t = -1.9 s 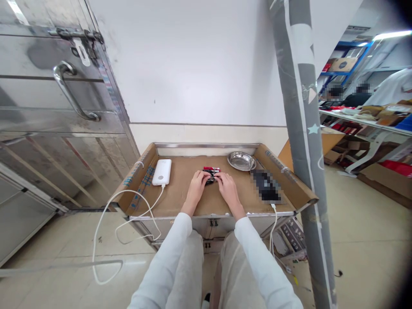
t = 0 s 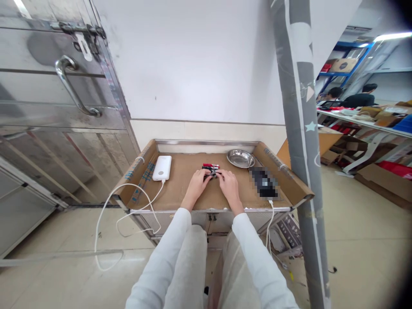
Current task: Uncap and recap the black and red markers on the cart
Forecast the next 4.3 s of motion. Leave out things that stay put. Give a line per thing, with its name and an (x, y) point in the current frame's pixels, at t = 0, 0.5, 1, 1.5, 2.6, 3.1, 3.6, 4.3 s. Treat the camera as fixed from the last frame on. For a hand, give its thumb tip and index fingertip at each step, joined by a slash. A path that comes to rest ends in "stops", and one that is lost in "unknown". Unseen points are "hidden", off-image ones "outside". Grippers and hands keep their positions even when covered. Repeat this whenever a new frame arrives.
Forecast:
black marker: (212, 174) (212, 174) (200, 172) (191, 170) stops
black marker: (209, 174) (209, 174) (209, 174) (212, 175) (213, 173) (213, 173) (196, 173) (188, 173)
left hand: (211, 177)/(212, 174) (211, 175)/(210, 174) (195, 170)/(198, 171) (208, 177)/(209, 177) (209, 177)/(211, 172) (212, 177)/(211, 175) (195, 173)/(197, 172) (210, 174)/(209, 174)

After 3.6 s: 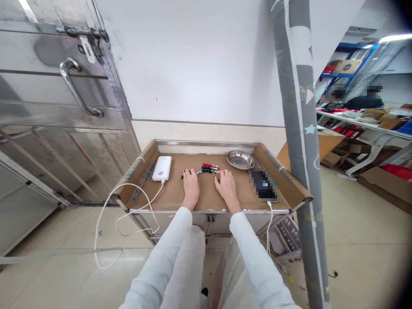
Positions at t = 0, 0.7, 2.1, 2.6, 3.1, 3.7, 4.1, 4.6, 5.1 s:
black marker: (209, 171) (211, 173) (210, 174) (194, 173) (188, 176) stops
left hand: (194, 174)/(196, 173) (209, 175)/(209, 175) (209, 176)/(208, 174) (193, 176)/(194, 174) (205, 174)/(207, 171) (209, 174)/(212, 174) (210, 174)/(212, 174) (211, 174)/(214, 174) (211, 175)/(216, 168)
right hand: (217, 177)/(217, 175) (219, 176)/(218, 176) (215, 178)/(211, 171) (213, 175)/(209, 168) (217, 174)/(214, 169) (216, 175)/(214, 175) (218, 174)/(216, 174) (217, 175)/(213, 174) (221, 172)/(218, 171)

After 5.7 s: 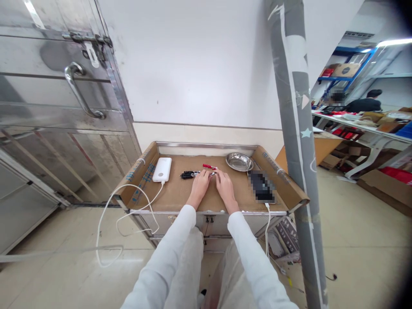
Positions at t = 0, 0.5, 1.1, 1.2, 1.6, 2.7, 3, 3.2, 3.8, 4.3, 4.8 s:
black marker: (212, 173) (192, 175) (186, 179) stops
red marker: (210, 167) (210, 167) (210, 167) (210, 166) (210, 167) (207, 178) (207, 177) (201, 176) (188, 180) stops
left hand: (211, 177)/(211, 175) (194, 181)/(194, 178) (203, 174)/(203, 171) (204, 172)/(204, 170) (209, 173)/(211, 174) (210, 180)/(208, 180) (208, 179)/(206, 177) (203, 178)/(201, 176) (203, 180)/(204, 178) (205, 183)/(206, 183) (191, 184)/(189, 181)
right hand: (217, 176)/(213, 170) (212, 174)/(208, 168) (217, 172)/(215, 169) (218, 173)/(217, 170) (215, 173)/(213, 172) (219, 174)/(216, 174) (214, 178)/(211, 177) (210, 182)/(205, 170) (216, 181)/(213, 177) stops

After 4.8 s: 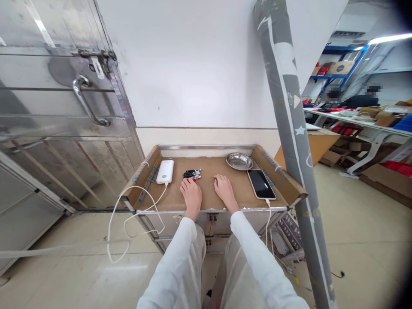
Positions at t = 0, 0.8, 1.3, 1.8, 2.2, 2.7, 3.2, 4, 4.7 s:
black marker: (189, 179) (189, 179) (189, 179) (189, 179) (189, 179) (189, 179) (189, 179) (195, 178) (200, 176)
red marker: (192, 179) (204, 173) (212, 170) (208, 170) (211, 171) (212, 173) (211, 172) stops
left hand: (194, 184)/(192, 181) (212, 177)/(213, 174) (209, 170)/(210, 165) (204, 172)/(208, 168) (207, 173)/(210, 171) (210, 174)/(209, 175) (207, 173)/(206, 174) (212, 178)/(212, 176) (196, 171)/(195, 170)
right hand: (216, 181)/(214, 179) (212, 169)/(209, 174) (215, 169)/(213, 169) (216, 170)/(214, 169) (213, 176)/(211, 173) (216, 175)/(212, 173) (220, 176)/(216, 175) (213, 172)/(210, 175) (216, 174)/(214, 171)

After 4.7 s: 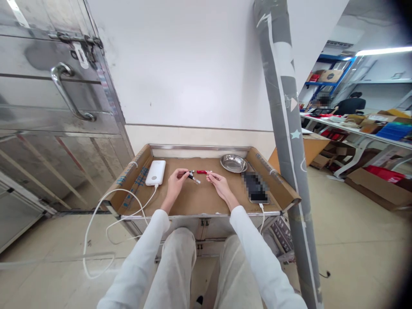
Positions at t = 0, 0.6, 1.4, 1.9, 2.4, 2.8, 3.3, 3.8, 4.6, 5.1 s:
black marker: (179, 174) (179, 174) (179, 174) (179, 174) (179, 174) (179, 174) (179, 174) (179, 174) (195, 175) (207, 168)
black marker: hidden hidden hidden (184, 177) (200, 175) (197, 171) (201, 176) stops
black marker: (192, 179) (201, 174) stops
left hand: (189, 173)/(188, 172) (199, 175)/(202, 175) (196, 173)/(198, 172) (184, 181)/(182, 180) (202, 178)/(202, 173) (192, 169)/(190, 166) (197, 178)/(200, 177) (200, 181)/(201, 181) (195, 182)/(195, 180) (205, 173)/(205, 168)
right hand: (209, 176)/(208, 173) (205, 177)/(200, 176) (210, 177)/(207, 177) (209, 179)/(206, 179) (205, 174)/(202, 177) (207, 176)/(204, 176) (203, 180)/(200, 180) (207, 180)/(204, 180) (207, 173)/(204, 177) (214, 173)/(211, 174)

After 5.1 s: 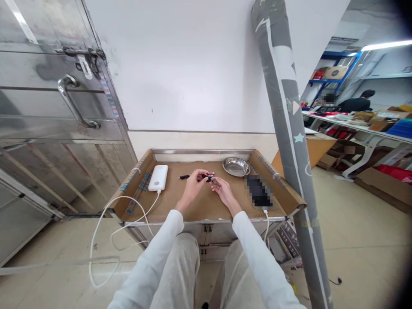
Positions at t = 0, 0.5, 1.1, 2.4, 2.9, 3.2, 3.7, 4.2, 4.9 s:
black marker: (185, 177) (185, 177) (185, 177) (207, 176) (205, 178) (208, 176) (207, 181) (197, 181) (206, 190)
black marker: (208, 178) (205, 184) (206, 187) hidden hidden hidden hidden (205, 182) (205, 182)
left hand: (207, 178)/(207, 173) (200, 186)/(200, 185) (203, 192)/(205, 189) (208, 178)/(210, 171) (205, 179)/(208, 177) (206, 175)/(210, 174) (205, 177)/(209, 177) (196, 183)/(198, 181) (198, 190)/(203, 190)
right hand: (216, 178)/(213, 178) (212, 180)/(211, 179) (208, 190)/(206, 190) (215, 180)/(211, 180) (216, 179)/(212, 178) (216, 179)/(209, 181) (214, 183)/(212, 179) (208, 188)/(205, 188) (208, 192)/(204, 186)

